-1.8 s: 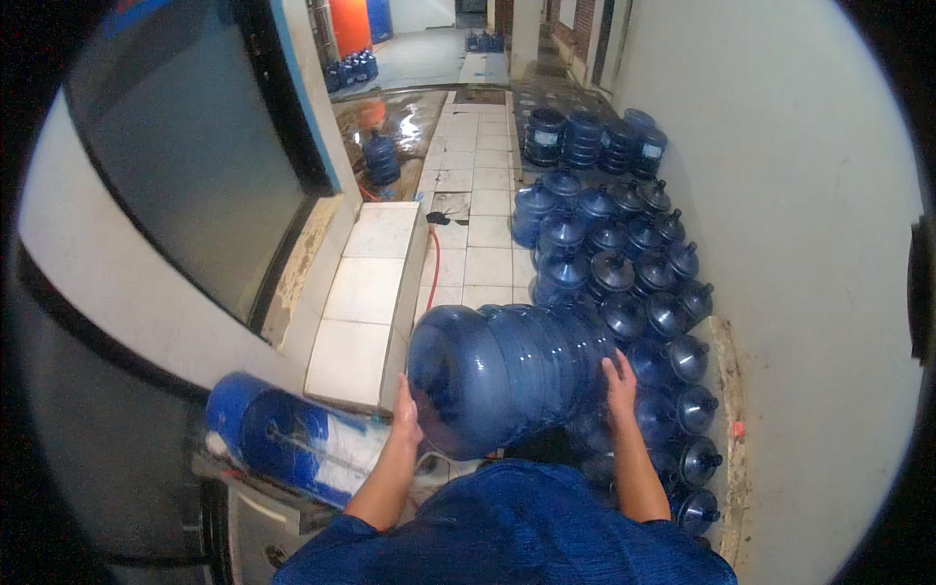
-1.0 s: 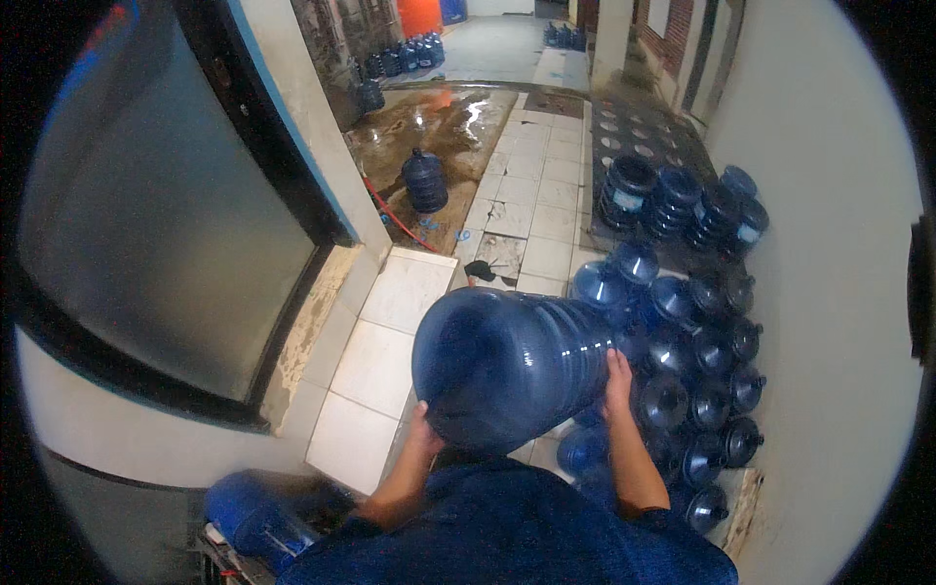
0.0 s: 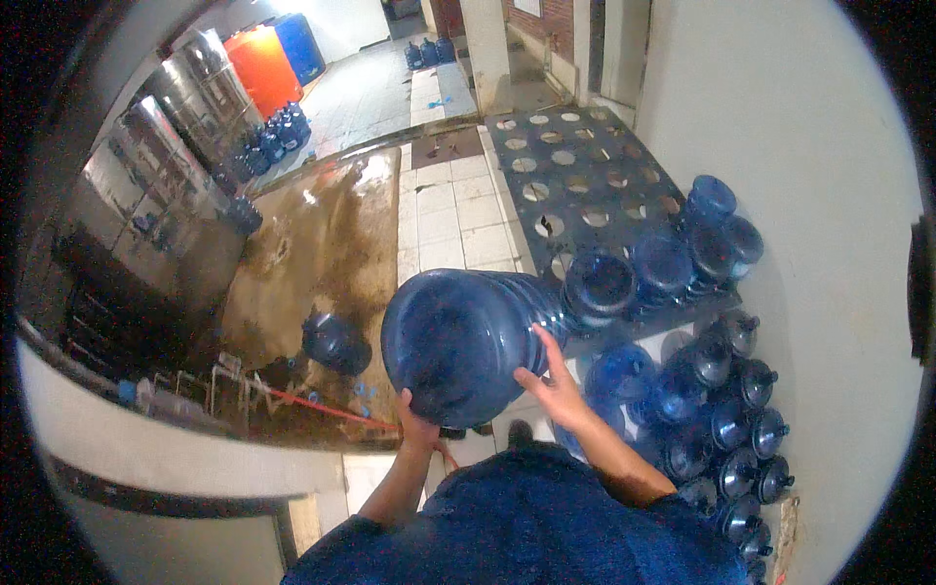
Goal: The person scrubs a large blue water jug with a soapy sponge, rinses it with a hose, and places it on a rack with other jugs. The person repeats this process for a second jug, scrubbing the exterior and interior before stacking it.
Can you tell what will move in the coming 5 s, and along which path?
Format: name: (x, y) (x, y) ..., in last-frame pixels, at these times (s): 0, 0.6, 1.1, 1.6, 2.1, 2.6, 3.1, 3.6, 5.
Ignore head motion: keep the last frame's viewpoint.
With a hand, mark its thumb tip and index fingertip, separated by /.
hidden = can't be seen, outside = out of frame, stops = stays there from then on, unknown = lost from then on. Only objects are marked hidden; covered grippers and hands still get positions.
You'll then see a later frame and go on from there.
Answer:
large blue water jug: (468, 345) (489, 207) (587, 188) (632, 184) (667, 195) (674, 190) (674, 190) (674, 190) hidden
left hand: (406, 392)/(421, 367) (447, 158)/(451, 158) (572, 101)/(577, 101) (628, 111)/(629, 116) (648, 132)/(653, 135) (573, 130)/(574, 134) (601, 160)/(601, 163) (562, 251)/(570, 265) outside
right hand: (513, 379)/(537, 328) (503, 139)/(524, 138) (590, 129)/(607, 145) (639, 129)/(654, 146) (654, 146)/(666, 156) (588, 159)/(589, 170) (500, 230)/(501, 236) (421, 280)/(421, 283) outside

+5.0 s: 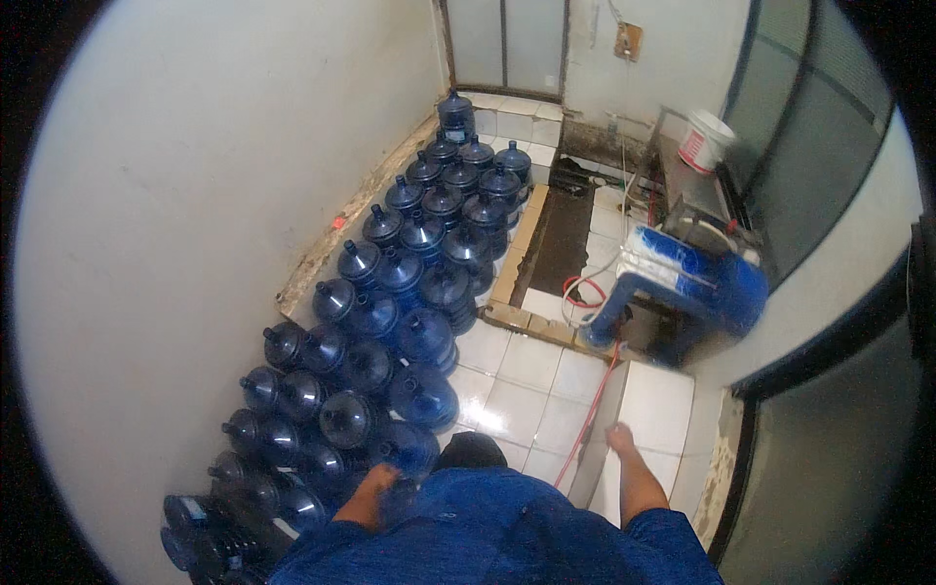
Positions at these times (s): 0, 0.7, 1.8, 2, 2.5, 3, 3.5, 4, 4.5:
large blue water jug: (456, 118) (456, 118) (456, 118) (456, 118) (456, 118) (461, 82) (497, 68) (564, 58) (646, 88)
left hand: (398, 480)/(396, 477) (490, 193)/(484, 197) (479, 88)/(475, 93) (489, 62)/(487, 66) (491, 51)/(488, 55) (495, 62)/(493, 65) (502, 52)/(501, 55) (543, 51)/(545, 58) (620, 66)/(627, 74)
right hand: (603, 435)/(605, 432) (588, 294)/(588, 302) (557, 108)/(558, 113) (556, 98)/(557, 106) (492, 72)/(491, 72) (465, 62)/(463, 61) (500, 44)/(500, 43) (567, 31)/(568, 29) (642, 57)/(644, 55)

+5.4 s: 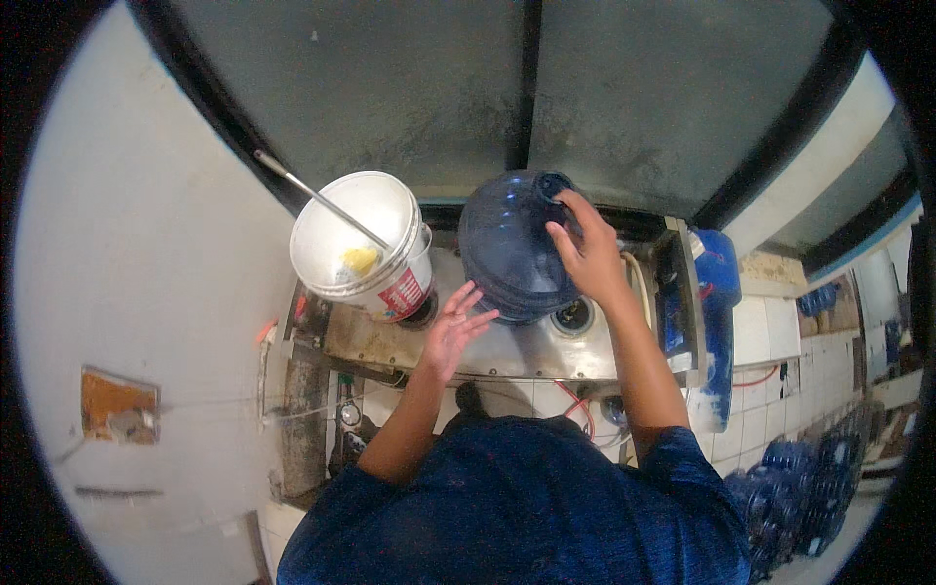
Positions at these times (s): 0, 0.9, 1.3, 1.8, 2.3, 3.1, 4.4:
large blue water jug: (524, 246) (513, 239) (513, 239) (513, 239) (508, 240) (496, 236) (510, 236)
beige water hose: (639, 290) (645, 274) (679, 272) (671, 239) (618, 254) (561, 243) (572, 296)
left hand: (462, 315)/(470, 285) (473, 261)/(453, 250) (496, 282)/(473, 267) (493, 288)/(468, 270) (462, 233)/(443, 204) (424, 236)/(412, 212) (428, 279)/(418, 277)
right hand: (555, 227)/(562, 201) (640, 268)/(651, 266) (681, 289)/(674, 298) (696, 283)/(684, 273) (665, 340)/(653, 319) (573, 339)/(583, 308) (620, 349)/(612, 331)

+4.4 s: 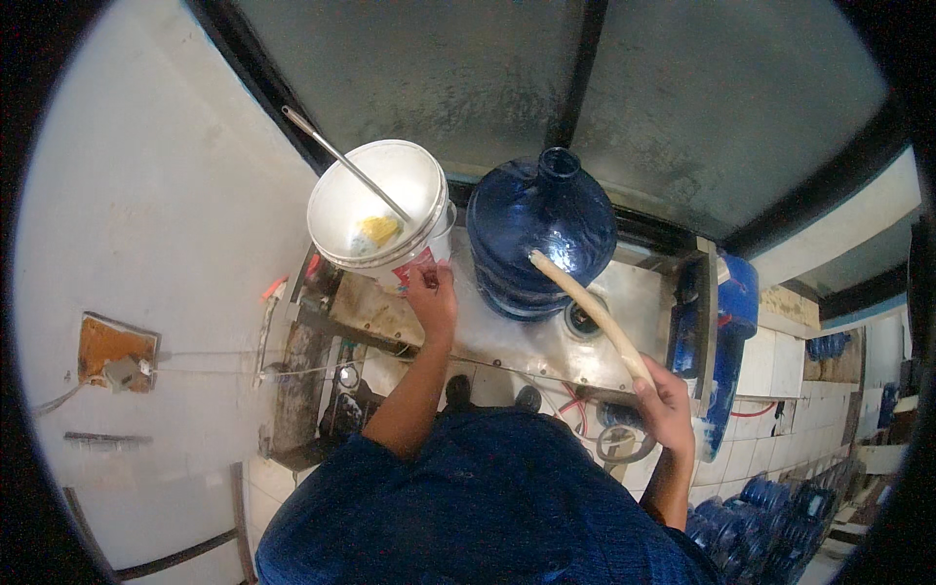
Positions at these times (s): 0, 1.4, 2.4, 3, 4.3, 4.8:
beige water hose: (597, 314) (585, 326) (583, 323) (598, 317) (563, 314) (595, 309)
left hand: (447, 266)/(437, 262) (505, 255)/(478, 233) (507, 249)/(480, 232) (527, 259)/(492, 216) (513, 247)/(482, 216) (525, 236)/(498, 215)
right hand: (636, 380)/(630, 357) (621, 397)/(620, 372) (618, 395)/(614, 371) (635, 389)/(630, 362) (594, 392)/(597, 365) (618, 388)/(626, 359)

